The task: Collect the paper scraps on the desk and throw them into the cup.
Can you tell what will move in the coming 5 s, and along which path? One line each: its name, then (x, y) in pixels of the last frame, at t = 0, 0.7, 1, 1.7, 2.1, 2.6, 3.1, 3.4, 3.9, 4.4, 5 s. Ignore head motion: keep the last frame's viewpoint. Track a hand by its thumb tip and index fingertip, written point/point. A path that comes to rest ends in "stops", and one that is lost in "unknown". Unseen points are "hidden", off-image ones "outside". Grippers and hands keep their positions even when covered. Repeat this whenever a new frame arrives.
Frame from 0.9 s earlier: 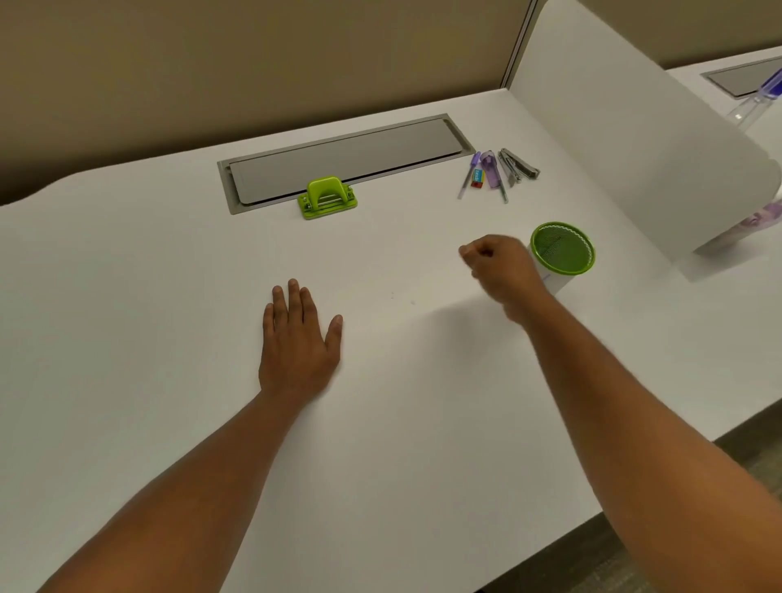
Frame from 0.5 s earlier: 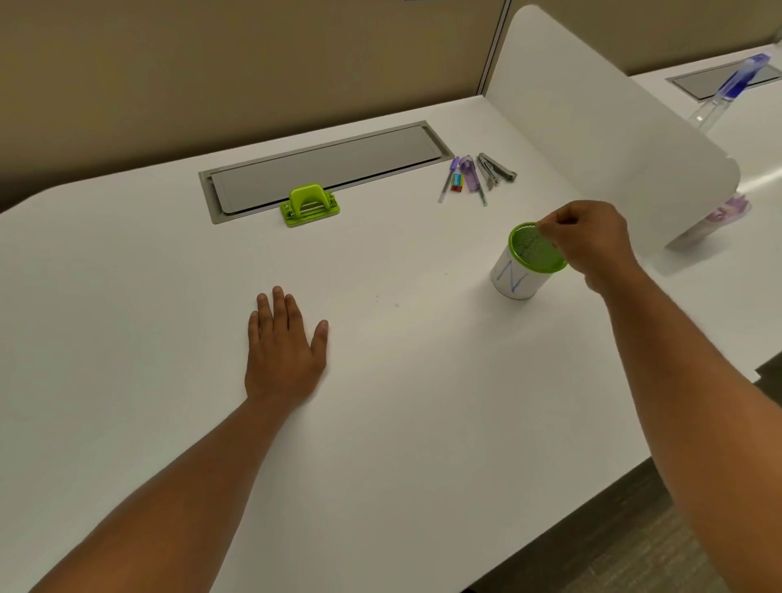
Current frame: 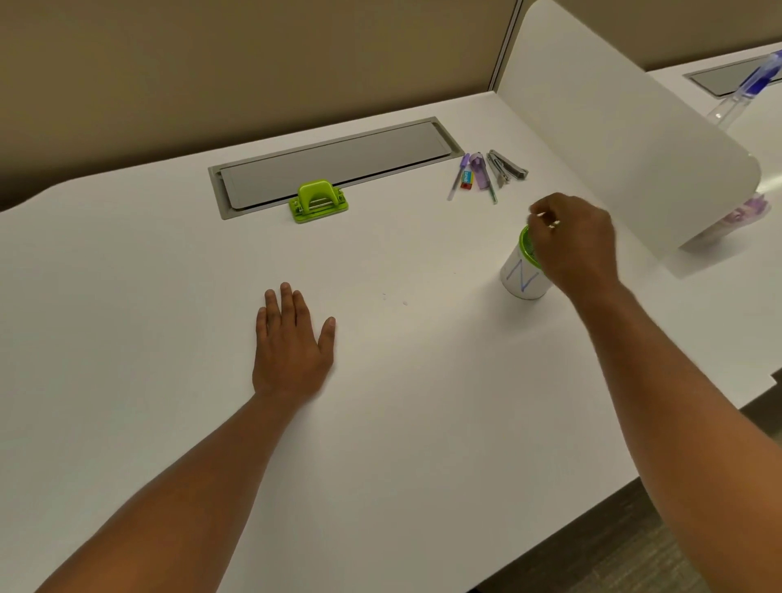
tiny white paper scrap: (404, 302) (401, 304) (390, 300) (384, 299) (507, 218) hidden hidden hidden hidden hidden hidden
right hand: (543, 217)/(535, 210) (410, 298)/(414, 306) (399, 292)/(402, 301) (392, 290)/(398, 295) (510, 216)/(509, 223) (562, 226)/(553, 219) (435, 292)/(453, 271) (368, 349)/(381, 313) (411, 323)/(404, 308) (385, 326)/(392, 329) (380, 329)/(387, 337)

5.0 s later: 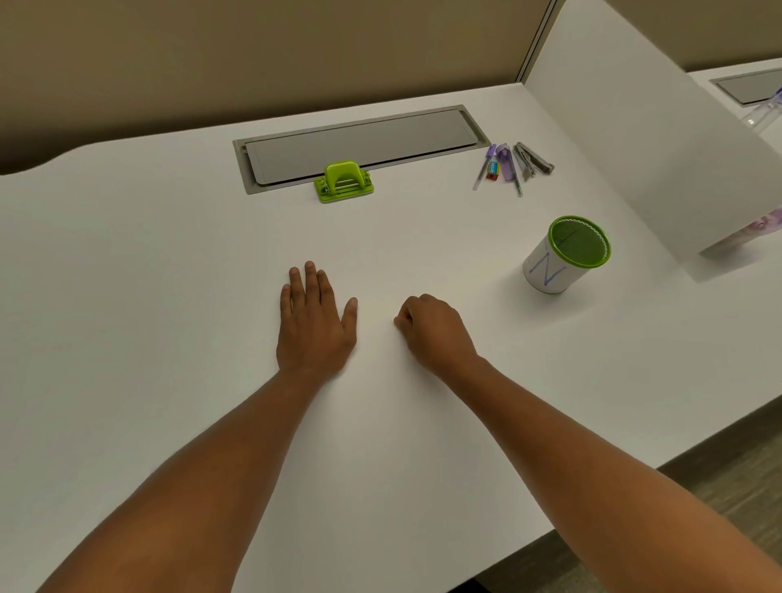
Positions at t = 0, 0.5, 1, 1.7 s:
tiny white paper scrap: (396, 320) (469, 245) (592, 225) hidden
right hand: (403, 313)/(410, 322) (466, 245)/(471, 268) (589, 221)/(584, 225) (595, 219)/(589, 213)

